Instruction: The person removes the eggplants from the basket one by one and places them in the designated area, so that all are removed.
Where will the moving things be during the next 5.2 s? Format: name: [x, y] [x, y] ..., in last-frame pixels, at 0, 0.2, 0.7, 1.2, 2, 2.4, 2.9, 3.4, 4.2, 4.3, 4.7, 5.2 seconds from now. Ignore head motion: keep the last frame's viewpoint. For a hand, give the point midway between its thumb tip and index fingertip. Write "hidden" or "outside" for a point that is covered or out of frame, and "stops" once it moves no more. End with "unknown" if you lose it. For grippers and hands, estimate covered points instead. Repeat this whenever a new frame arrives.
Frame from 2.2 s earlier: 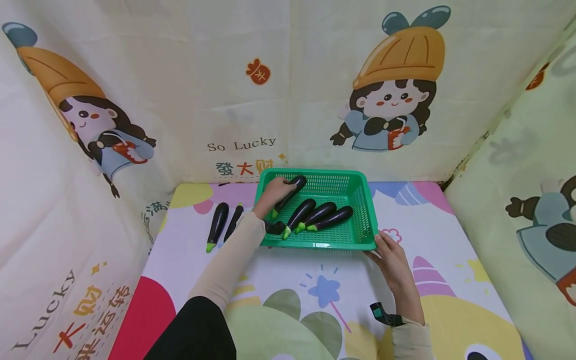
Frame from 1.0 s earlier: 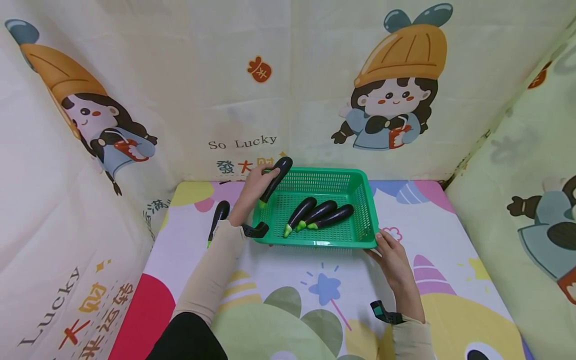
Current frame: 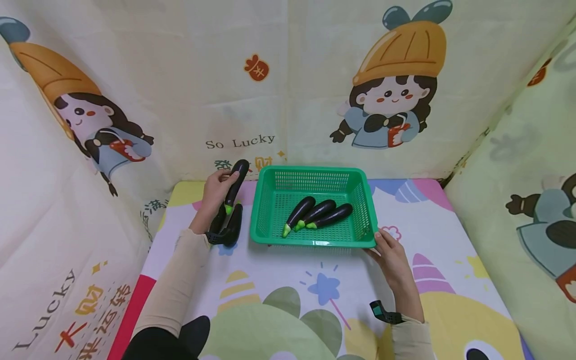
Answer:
dark purple eggplant: [236, 184] [229, 187] [215, 196] [207, 206] [207, 217] stops
left hand: [233, 172] [226, 175] [211, 184] [203, 195] [201, 205] [201, 209] [202, 210] [202, 210] [201, 207] [201, 206] [209, 199] [222, 196]

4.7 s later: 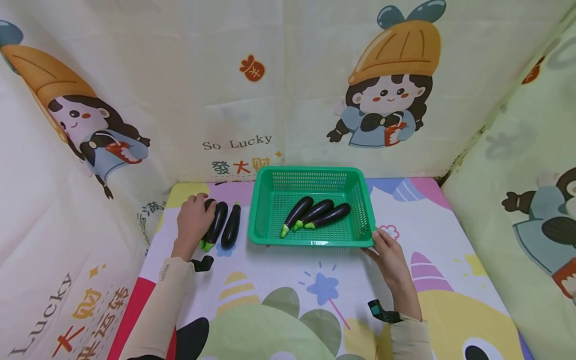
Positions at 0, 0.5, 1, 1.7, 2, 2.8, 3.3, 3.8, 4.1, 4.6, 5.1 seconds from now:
left hand: [206, 201] [220, 197] [235, 200] [264, 200] [276, 203] [290, 211] [290, 218] [290, 225] [289, 225] [286, 224] [288, 216]

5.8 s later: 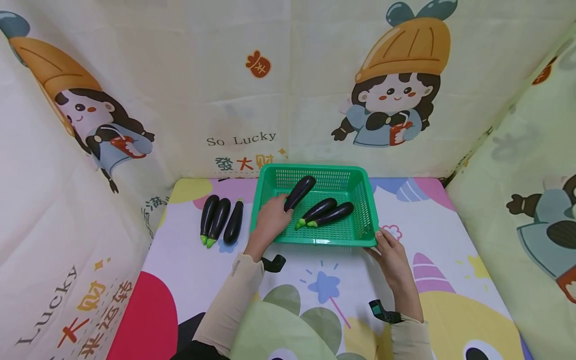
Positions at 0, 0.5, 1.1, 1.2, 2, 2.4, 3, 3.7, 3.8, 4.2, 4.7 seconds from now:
dark purple eggplant: [298, 194] [292, 186] [272, 187] [268, 188] [241, 198] [243, 208] [245, 217] [245, 223] stops
left hand: [290, 203] [284, 197] [265, 198] [261, 200] [236, 210] [239, 221] [240, 231] [240, 237] stops

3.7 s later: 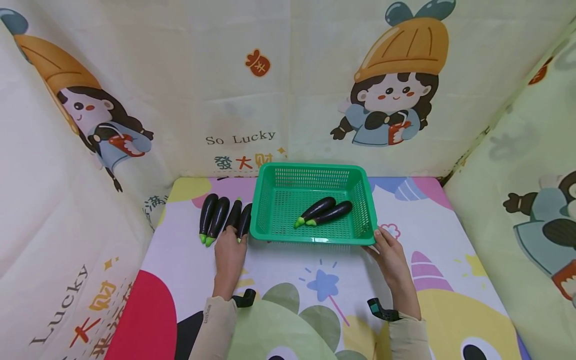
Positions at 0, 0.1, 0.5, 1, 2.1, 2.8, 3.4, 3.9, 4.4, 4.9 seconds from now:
dark purple eggplant: [244, 222] [244, 222] [245, 222] [247, 224] [249, 235] [243, 225] stops
left hand: [239, 236] [238, 236] [237, 237] [236, 238] [247, 244] [237, 240] [233, 238] [232, 239] [231, 234] [233, 221]

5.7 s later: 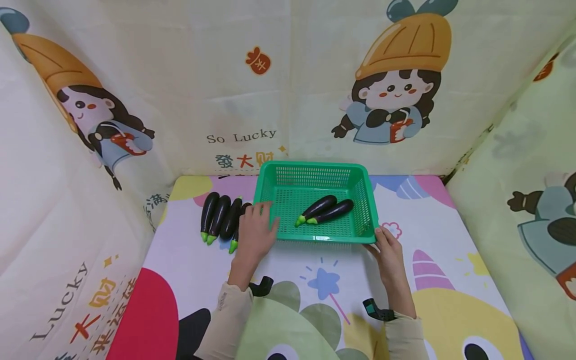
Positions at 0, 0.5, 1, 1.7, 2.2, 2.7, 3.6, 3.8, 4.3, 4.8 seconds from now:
dark purple eggplant: [318, 207] [318, 207] [318, 207] [318, 207] [320, 206] [320, 206] [320, 204] [319, 203] [313, 197] [309, 190]
left hand: [274, 211] [301, 214] [313, 213] [319, 206] [320, 204] [321, 207] [319, 205] [318, 203] [310, 197] [305, 189]

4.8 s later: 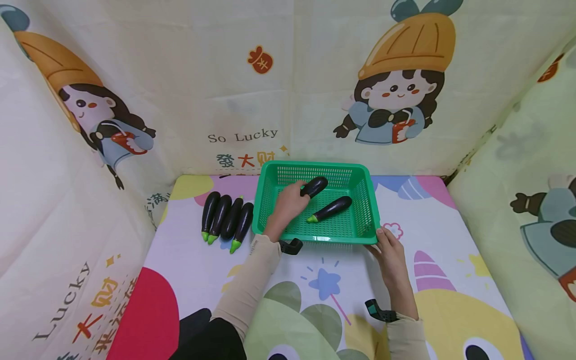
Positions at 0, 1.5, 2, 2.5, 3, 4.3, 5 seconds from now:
dark purple eggplant: [311, 190] [260, 179] [238, 181] [219, 182] [205, 189] [199, 207] [201, 208]
left hand: [306, 189] [255, 173] [233, 174] [211, 179] [198, 186] [191, 205] [192, 206]

